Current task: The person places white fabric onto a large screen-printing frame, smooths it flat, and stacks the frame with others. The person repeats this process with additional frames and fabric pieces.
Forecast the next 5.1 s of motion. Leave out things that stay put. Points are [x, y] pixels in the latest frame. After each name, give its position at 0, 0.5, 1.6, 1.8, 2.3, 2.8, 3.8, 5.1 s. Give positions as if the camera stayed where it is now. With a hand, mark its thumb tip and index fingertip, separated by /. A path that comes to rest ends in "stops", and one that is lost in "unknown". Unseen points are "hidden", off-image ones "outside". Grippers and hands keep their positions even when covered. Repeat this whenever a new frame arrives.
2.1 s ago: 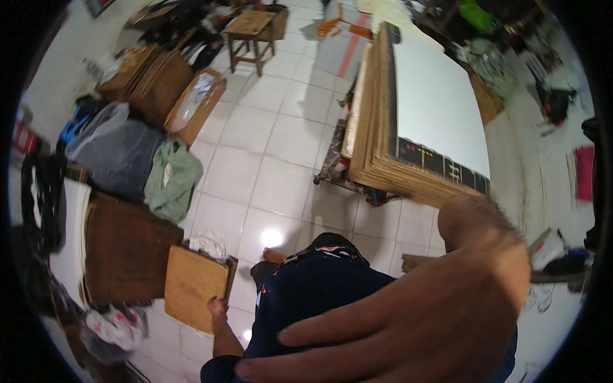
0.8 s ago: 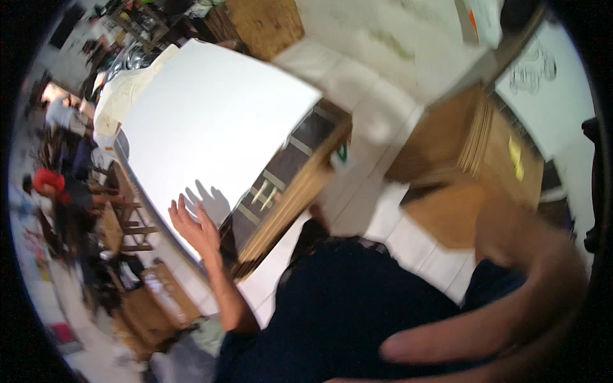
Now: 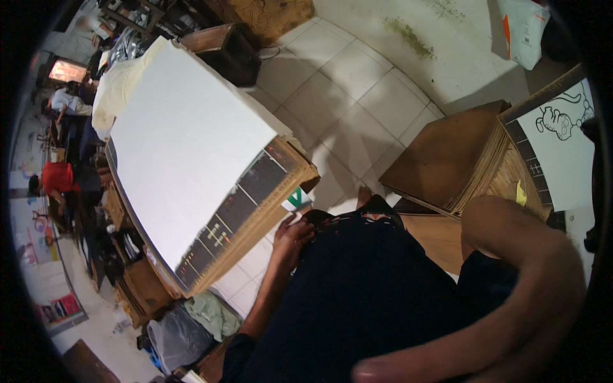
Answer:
small green and white packet: [296, 199] [291, 198] [300, 199] [314, 193] [443, 133] [518, 181] hidden hidden
left hand: [302, 222]/[296, 214] [285, 208]/[279, 205] [303, 199]/[305, 193] [319, 190]/[324, 189] [402, 173]/[401, 166] [397, 164]/[391, 153] [249, 134]/[218, 135] [292, 128]/[262, 141]
right hand: outside [503, 356]/[470, 371] [475, 213]/[448, 196] [359, 168]/[357, 177] [445, 141]/[440, 139] [530, 156]/[534, 153] [540, 68]/[521, 75] outside

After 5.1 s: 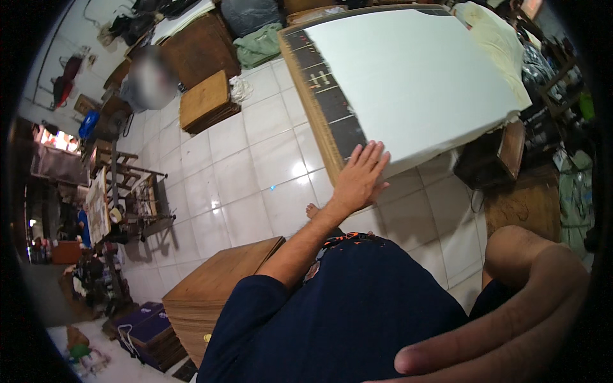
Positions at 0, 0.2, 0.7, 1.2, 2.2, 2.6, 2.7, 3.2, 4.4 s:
left hand: [387, 184]/[387, 153] [391, 193]/[389, 158] [302, 180]/[302, 175] [280, 180]/[276, 168] [290, 30]/[296, 38] [308, 37]/[315, 46] [308, 37]/[314, 46] [307, 37]/[313, 45] [307, 36]/[308, 48]
right hand: [467, 365]/[432, 365] [437, 348]/[390, 350] [423, 101]/[428, 87] [439, 133]/[450, 125] [408, 223]/[391, 232] [401, 210]/[390, 208] [401, 211]/[391, 211] [403, 206]/[395, 209] [401, 204]/[388, 221]

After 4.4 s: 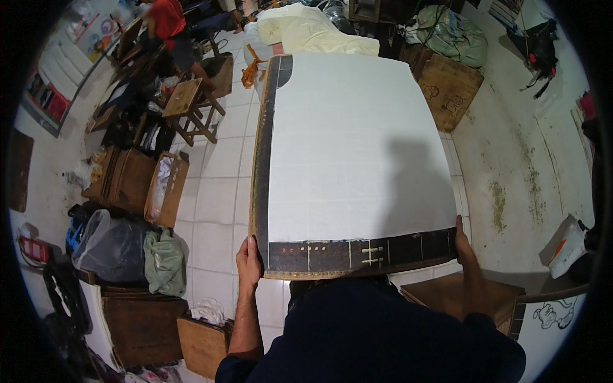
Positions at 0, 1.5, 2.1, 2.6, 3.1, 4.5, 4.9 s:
stack of boards with white fabric: [352, 158] [311, 171] [268, 178] [289, 173] [299, 171] [275, 185] [251, 193]
left hand: [251, 238]/[259, 242] [189, 201]/[197, 200] [169, 218]/[188, 219] [182, 224]/[196, 224] [177, 234]/[189, 233] [181, 188]/[193, 195] [176, 161]/[187, 168]
right hand: [459, 216]/[449, 227] [414, 280]/[389, 275] [232, 280]/[216, 285] [331, 220]/[322, 211] [429, 177]/[420, 185] [360, 80]/[361, 98] [337, 142]/[360, 155]

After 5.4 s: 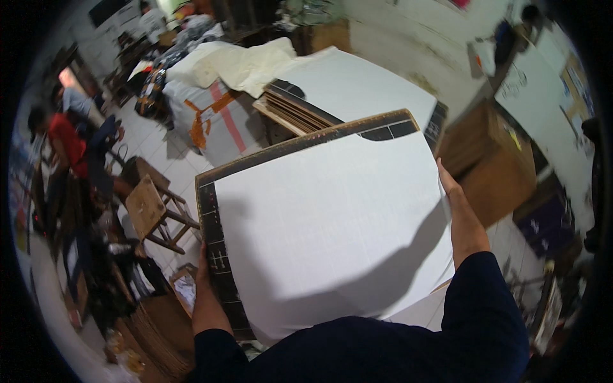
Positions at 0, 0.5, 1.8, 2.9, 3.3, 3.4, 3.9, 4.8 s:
stack of boards with white fabric: [326, 230] [361, 282] [354, 365] [383, 257] [363, 157] [362, 136] [358, 124] [309, 120]
left hand: [199, 240]/[216, 241] [211, 218]/[216, 223] [313, 256]/[309, 265] [295, 150]/[299, 157] [265, 91]/[272, 103] [264, 77]/[271, 88] [283, 76]/[275, 71] [166, 235]/[173, 240]
right hand: [436, 156]/[423, 162] [474, 271]/[457, 266] outside [486, 337]/[477, 327] [490, 234]/[479, 231] [487, 207]/[475, 207] [473, 178]/[471, 194] [370, 122]/[379, 113]

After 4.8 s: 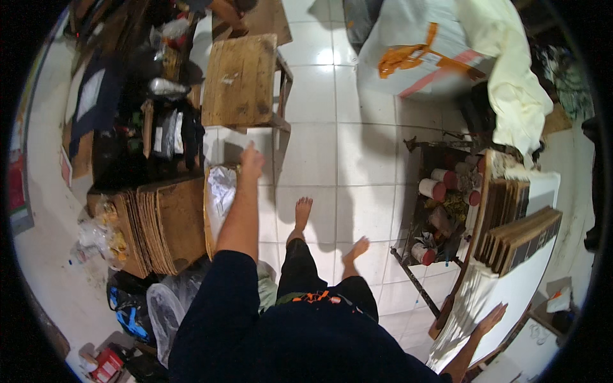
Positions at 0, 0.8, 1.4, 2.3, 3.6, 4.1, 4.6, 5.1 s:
wooden stool: [242, 83] [285, 171] [301, 233] [301, 233] hidden hidden hidden hidden
open cardboard box with plastic scraps: [220, 206] [220, 206] [220, 206] [222, 215] [41, 195] [38, 126] [48, 118] [45, 134]
left hand: [253, 137]/[256, 143] [306, 199]/[300, 196] [272, 266]/[272, 266] [267, 326]/[272, 326] [88, 236]/[82, 238] [68, 181]/[60, 196] [151, 225]/[150, 239] [157, 229]/[163, 238]
right hand: [499, 306]/[507, 301] [508, 290]/[515, 284] [525, 290]/[535, 288] [243, 224]/[243, 220] [48, 147]/[49, 143] [46, 100]/[48, 100] [50, 96]/[57, 96] [73, 179]/[75, 151]

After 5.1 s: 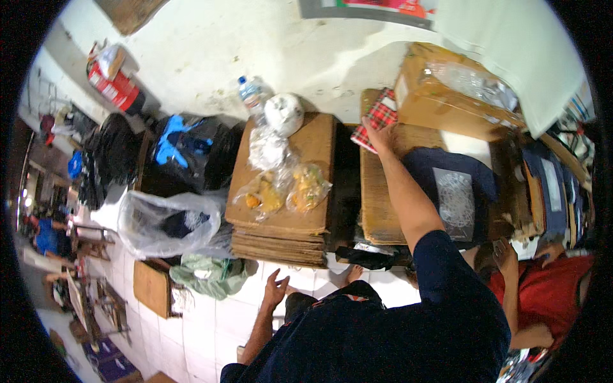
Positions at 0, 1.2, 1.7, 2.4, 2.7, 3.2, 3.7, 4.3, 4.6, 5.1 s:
wooden stool: hidden [265, 371] [274, 366] [267, 329] [264, 338] outside stops
left hand: [288, 278]/[277, 269] [297, 350]/[302, 348] [287, 342]/[291, 329] [279, 305]/[280, 294] [293, 326]/[302, 311] outside outside outside outside outside
right hand: [363, 120]/[397, 122] [297, 158]/[297, 139] [212, 237]/[213, 231] [152, 317]/[155, 315] [168, 348]/[171, 343] outside outside outside outside outside

